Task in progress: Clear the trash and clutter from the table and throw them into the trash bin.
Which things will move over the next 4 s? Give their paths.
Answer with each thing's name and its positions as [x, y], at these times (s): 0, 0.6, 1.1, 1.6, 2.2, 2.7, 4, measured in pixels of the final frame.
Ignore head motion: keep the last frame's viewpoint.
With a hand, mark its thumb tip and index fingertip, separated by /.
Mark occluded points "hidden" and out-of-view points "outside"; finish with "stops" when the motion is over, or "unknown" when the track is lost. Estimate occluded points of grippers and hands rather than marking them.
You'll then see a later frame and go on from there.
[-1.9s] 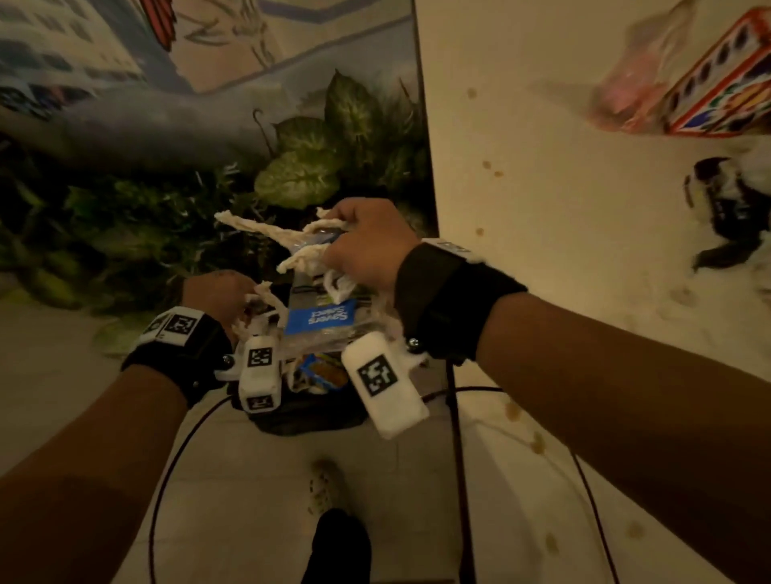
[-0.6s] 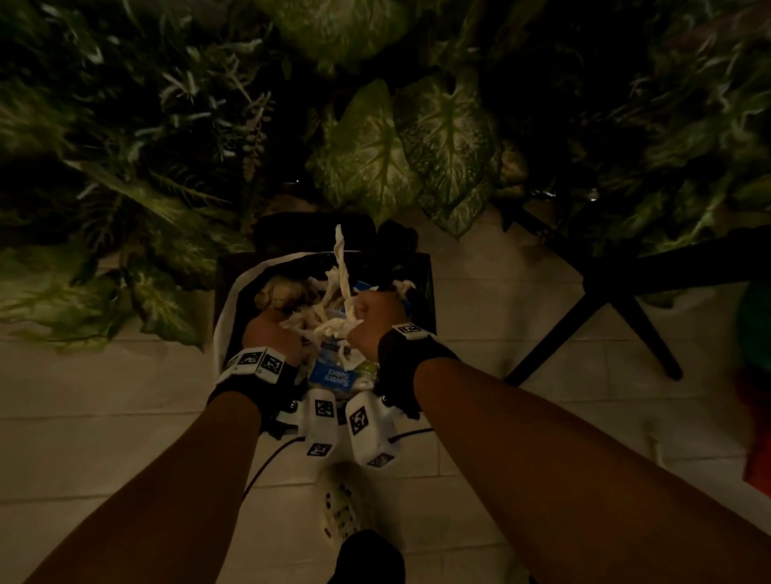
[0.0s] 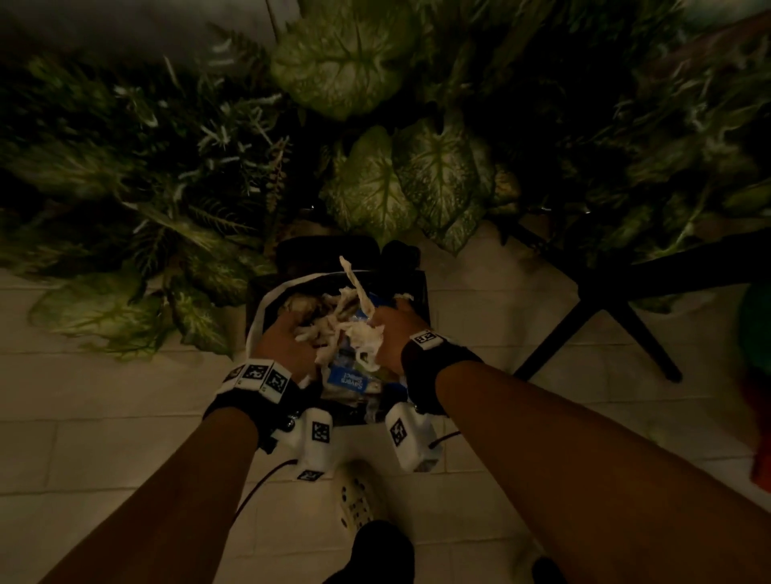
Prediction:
blue-label plastic packet with tissue: [354, 359] [367, 369] stops
small crumpled tissue wad: [318, 335] [358, 404] hidden hidden hidden hidden hidden
left hand: [305, 345]/[298, 314] [266, 238]/[289, 216] unknown
right hand: [379, 353]/[375, 319] [370, 318]/[361, 321] unknown

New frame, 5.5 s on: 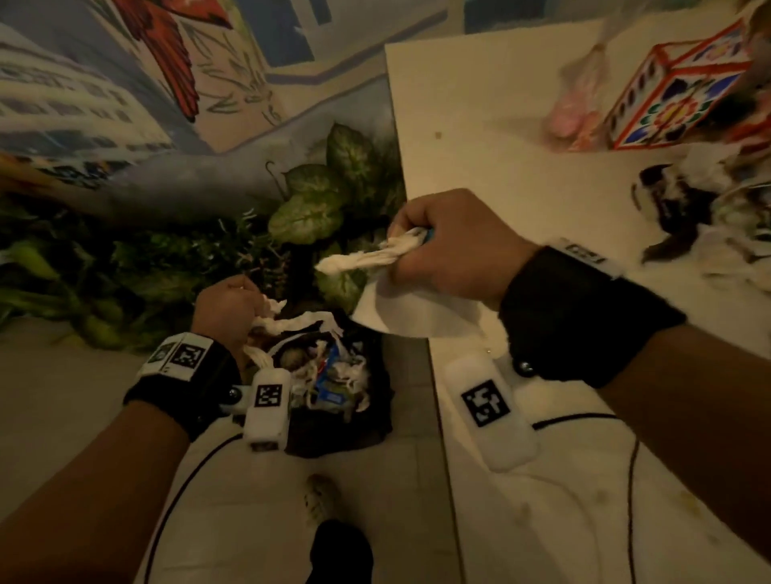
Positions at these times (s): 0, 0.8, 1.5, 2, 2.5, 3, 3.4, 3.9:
crumpled white tissue: [267, 325] [287, 376] [284, 374] hidden hidden hidden hidden hidden
flat white napkin with tissue scraps: [404, 289] [338, 385] [305, 375] [305, 375] [305, 375] hidden hidden hidden
black-and-white striped wrapper with tissue: outside outside outside outside outside outside outside [751, 230]
green snack packet: outside outside outside outside outside outside outside [770, 249]
left hand: [256, 304]/[261, 297] [273, 374]/[272, 373] [256, 374]/[253, 369] [242, 295]/[242, 293] [450, 206]/[451, 201] [691, 249]/[655, 194] outside/[760, 190] outside/[724, 225]
right hand: [379, 286]/[385, 259] [351, 368]/[346, 366] [312, 360]/[323, 337] [244, 388]/[243, 386] [625, 533]/[609, 532] outside outside outside

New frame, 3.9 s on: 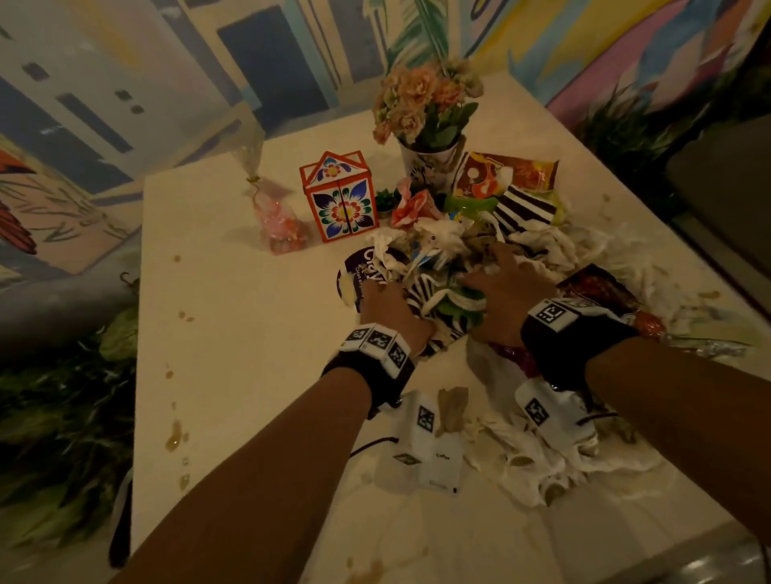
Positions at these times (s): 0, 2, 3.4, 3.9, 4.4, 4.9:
black-and-white striped wrapper with tissue: [423, 299] [297, 285] [56, 509] [112, 483] [114, 482] [41, 500]
green snack packet: [458, 305] [571, 77] [106, 508] [145, 486] [154, 479] [76, 486]
left hand: [438, 321]/[405, 298] [308, 304]/[309, 286] [89, 523]/[87, 520] [135, 496]/[126, 487] [115, 506]/[109, 498] [40, 496]/[41, 482]
right hand: [470, 333]/[461, 278] [544, 123]/[557, 89] [119, 502]/[97, 504] [154, 475]/[140, 478] [137, 500]/[179, 458] [45, 532]/[68, 524]

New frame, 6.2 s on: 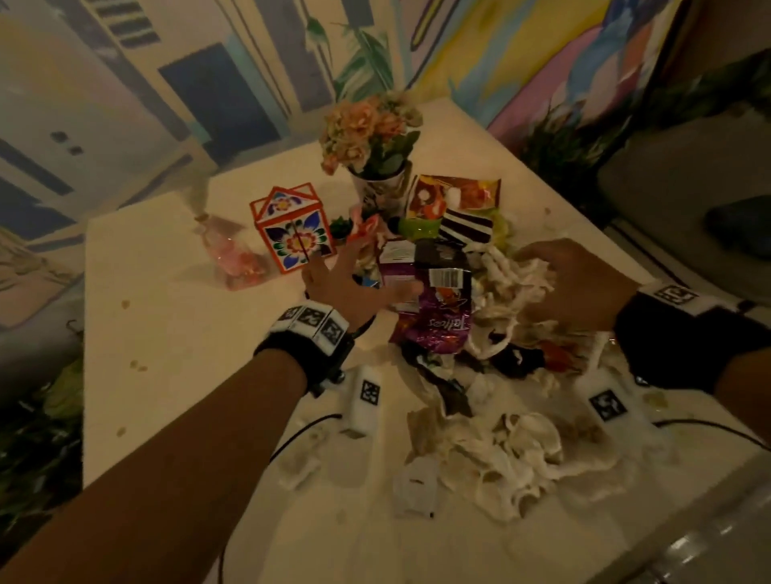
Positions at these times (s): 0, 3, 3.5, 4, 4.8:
purple snack bag: [428, 295] outside outside [110, 560] outside
bunch of twisted tissue strips: [508, 289] hidden [135, 539] [168, 525] [140, 549]
left hand: [418, 280]/[358, 236] outside outside/[50, 580] [140, 556]/[121, 531] outside

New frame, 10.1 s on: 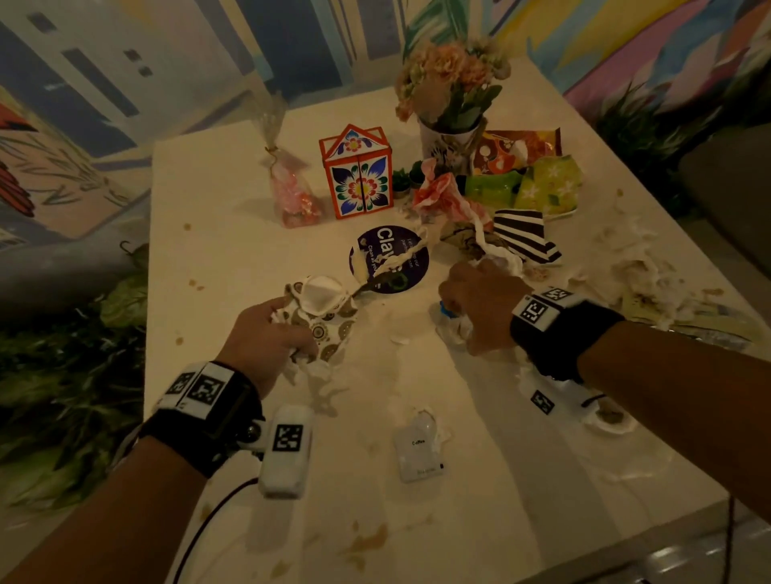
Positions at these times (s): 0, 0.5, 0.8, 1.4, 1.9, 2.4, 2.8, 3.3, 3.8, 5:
patterned crushed paper cup with tissue: [317, 315] [297, 324] [289, 327] [252, 283] [29, 321] outside [71, 428] [176, 427] [178, 429] outside
white-and-blue wrapper with tissue: [454, 319] [455, 317] [481, 335] [490, 235] [348, 236] [25, 374] [135, 432] [208, 444] [200, 453] hidden
left hand: [315, 349]/[318, 321] [296, 367]/[295, 345] [285, 361]/[280, 340] [261, 325]/[271, 282] [62, 373]/[112, 319] outside [83, 450]/[86, 439] [168, 445]/[172, 436] [179, 453]/[169, 429] [93, 289]/[94, 273]
right hand: [462, 347]/[449, 307] [466, 348]/[446, 309] [480, 324]/[468, 321] [483, 227]/[481, 194] [327, 244]/[321, 211] outside [125, 436]/[129, 431] [212, 442]/[222, 442] [186, 461]/[209, 427] outside

